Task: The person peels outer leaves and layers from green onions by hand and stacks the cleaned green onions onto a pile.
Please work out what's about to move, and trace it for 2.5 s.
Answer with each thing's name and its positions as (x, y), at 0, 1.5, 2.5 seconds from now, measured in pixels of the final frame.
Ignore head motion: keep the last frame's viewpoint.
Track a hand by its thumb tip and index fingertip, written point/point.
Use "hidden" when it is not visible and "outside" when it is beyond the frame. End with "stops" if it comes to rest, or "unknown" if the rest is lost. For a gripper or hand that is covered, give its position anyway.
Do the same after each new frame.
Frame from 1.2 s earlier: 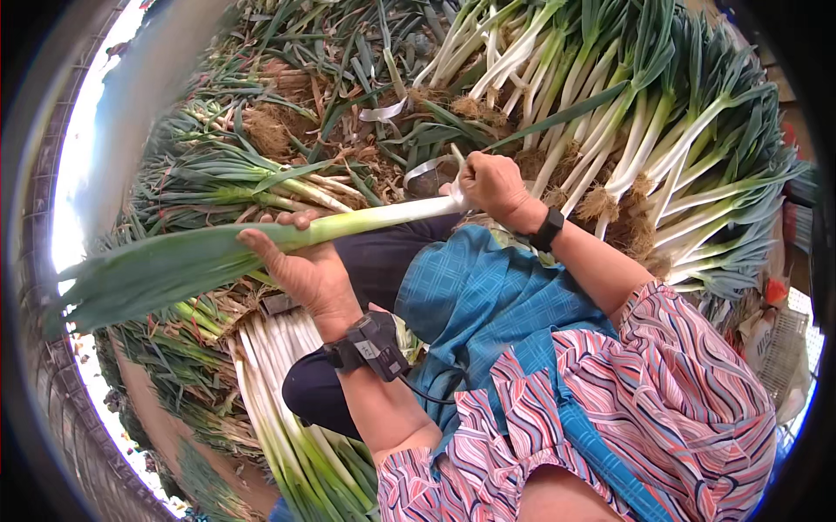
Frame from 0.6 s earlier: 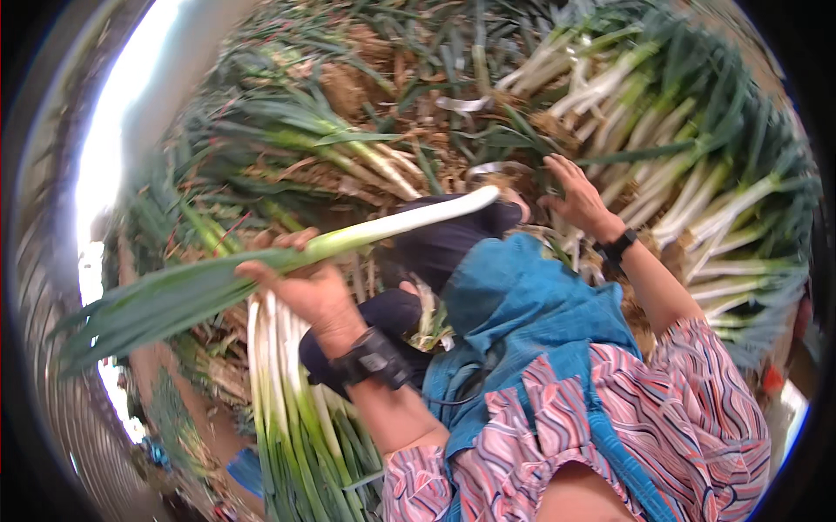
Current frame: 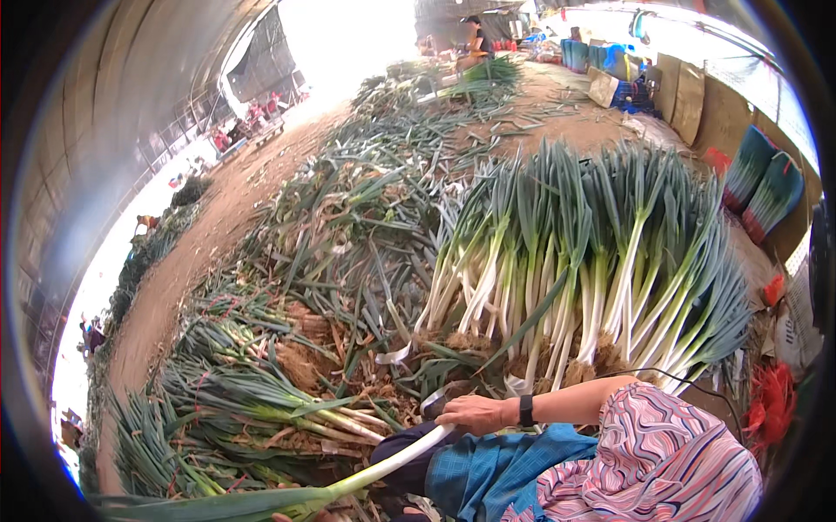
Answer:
long green onion with white stalk: (320, 497) outside outside
left hand: (305, 513)/(284, 496) outside (220, 461)/(70, 411)
right hand: (459, 429)/(439, 424) (385, 486)/(376, 485) (394, 481)/(379, 484)

